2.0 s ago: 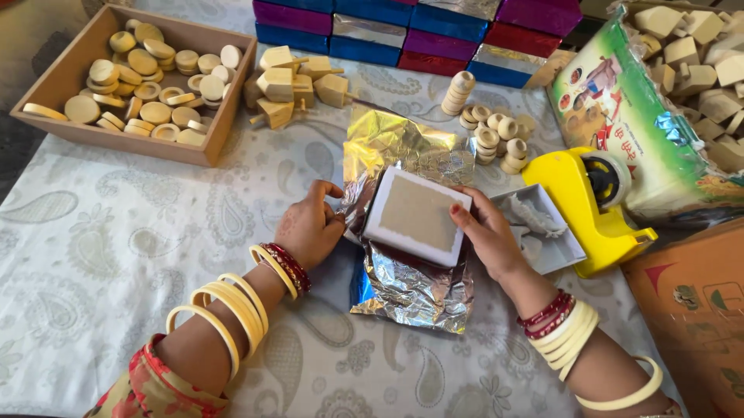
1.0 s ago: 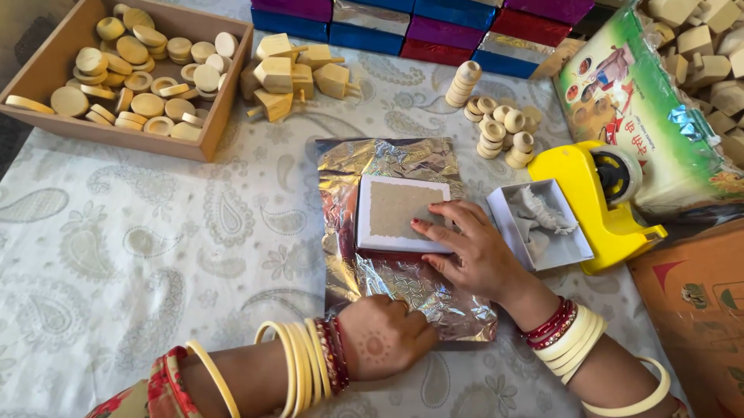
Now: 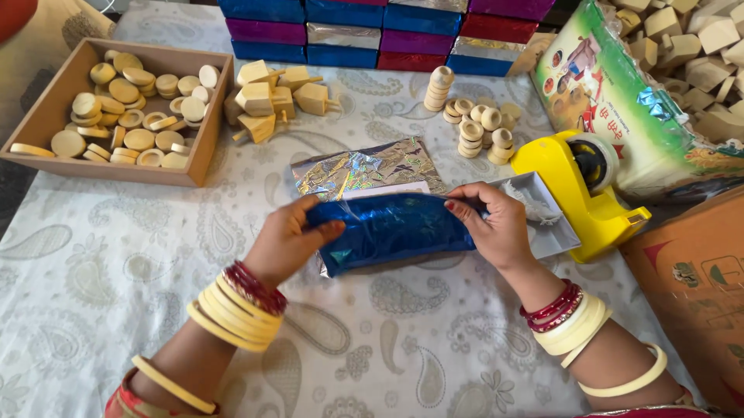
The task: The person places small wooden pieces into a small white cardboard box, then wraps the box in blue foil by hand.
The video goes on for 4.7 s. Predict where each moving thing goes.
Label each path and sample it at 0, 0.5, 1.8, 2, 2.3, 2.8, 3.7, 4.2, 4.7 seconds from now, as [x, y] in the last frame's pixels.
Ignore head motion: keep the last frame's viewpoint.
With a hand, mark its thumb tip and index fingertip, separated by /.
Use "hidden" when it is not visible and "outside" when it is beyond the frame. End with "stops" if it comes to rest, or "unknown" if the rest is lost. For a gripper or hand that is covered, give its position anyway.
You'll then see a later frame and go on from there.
small white cardboard box: [389, 189] [331, 193] [342, 209] [335, 212] [322, 226] [331, 231] [334, 223] [330, 227] [343, 228]
blue and silver foil sheet: [384, 218] [360, 209] [379, 235] [377, 234] [375, 240] [376, 244] stops
left hand: [343, 232]/[340, 221] [330, 212]/[323, 217] [283, 244]/[293, 195] [301, 205]/[303, 174] [313, 232]/[345, 206] [323, 190]/[295, 150] [342, 218]/[344, 189] [368, 247]/[361, 227] [358, 234]/[354, 221]
right hand: [448, 205]/[452, 196] [393, 206]/[391, 173] [390, 227]/[383, 208] [386, 230]/[374, 204] [384, 249]/[367, 216] [383, 251]/[368, 221] [383, 245]/[386, 219] [384, 244]/[379, 234] [392, 213]/[388, 189]

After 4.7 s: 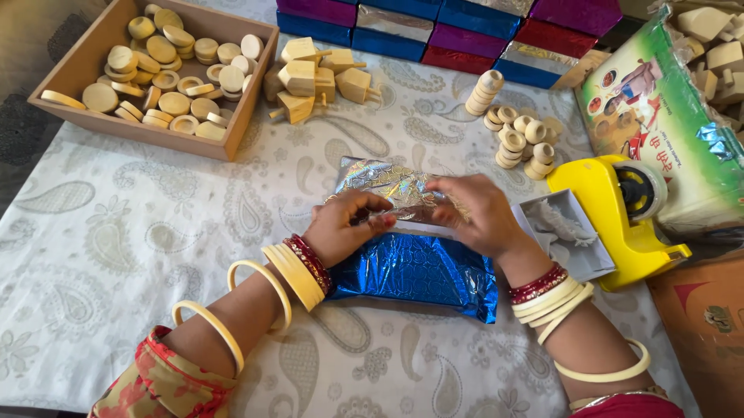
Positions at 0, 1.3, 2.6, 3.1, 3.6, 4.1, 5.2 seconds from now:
blue and silver foil sheet: [409, 247] [425, 250] [407, 239] [402, 242] [403, 242] [402, 231] [407, 238]
left hand: [393, 229]/[388, 215] [409, 295]/[422, 210] [351, 201]/[357, 197] [375, 229]/[376, 199] [347, 249]/[354, 249] [406, 307]/[417, 239] [408, 268]/[428, 237]
right hand: [434, 213]/[431, 187] [474, 249]/[463, 237] [459, 253]/[450, 255] [458, 252]/[445, 250] [457, 253]/[442, 248] [448, 265]/[431, 245] [688, 225]/[676, 230]

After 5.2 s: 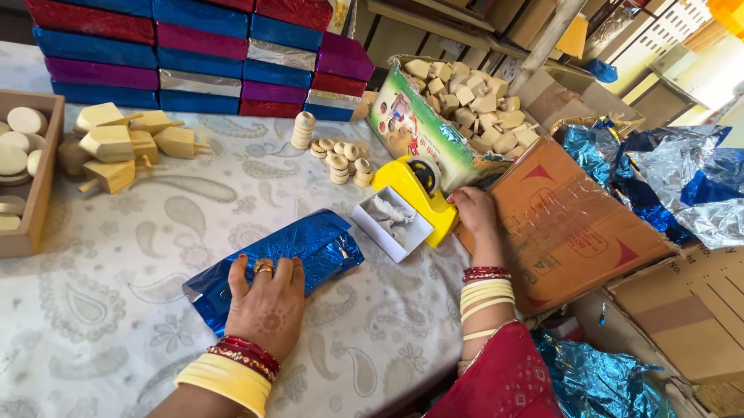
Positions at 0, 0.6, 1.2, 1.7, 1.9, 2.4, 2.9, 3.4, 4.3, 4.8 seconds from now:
right hand: [455, 191]/[452, 197] [472, 200]/[470, 196] [462, 216]/[474, 208] [465, 220]/[471, 215] [469, 206]/[467, 203] [457, 221]/[455, 224] [457, 228]/[456, 228] [308, 249]/[318, 248] [321, 249]/[343, 250] [341, 225]/[346, 230]

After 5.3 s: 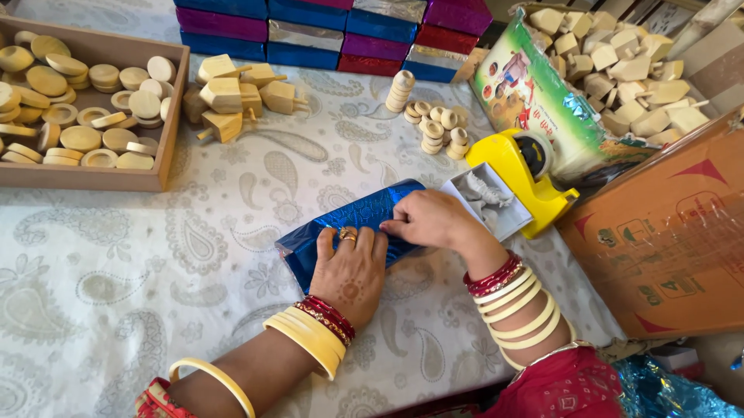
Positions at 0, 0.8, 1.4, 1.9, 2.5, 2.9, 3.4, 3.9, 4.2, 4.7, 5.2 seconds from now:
blue and silver foil sheet: [355, 230] [363, 230] [366, 227] [380, 228] [390, 214] [424, 201] [412, 236] [400, 255] [392, 251] [392, 249] [400, 255]
left hand: [372, 264]/[377, 231] [371, 263]/[374, 234] [380, 275]/[378, 220] [386, 277]/[354, 204] [378, 271]/[361, 201] [417, 289]/[394, 242] [387, 247]/[375, 199] [380, 239]/[374, 220] [371, 232]/[367, 227] [374, 229]/[367, 201] [394, 205]/[390, 194]
right hand: [386, 226]/[406, 229] [467, 217]/[452, 226] [439, 237]/[410, 227] [437, 234]/[403, 220] [440, 219]/[437, 208] [453, 199]/[448, 161] [439, 239]/[427, 178] [431, 221]/[420, 207] [499, 191]/[467, 180] [421, 250]/[428, 218] [415, 250]/[446, 207]

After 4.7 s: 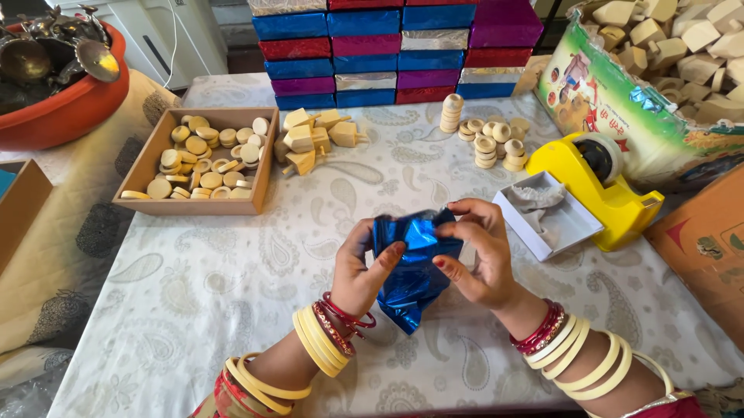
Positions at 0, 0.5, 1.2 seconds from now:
left hand: [397, 245]/[393, 222] [409, 224]/[408, 214] [388, 226]/[392, 188]
right hand: [434, 262]/[444, 234] [431, 262]/[453, 223] [446, 255]/[458, 210]

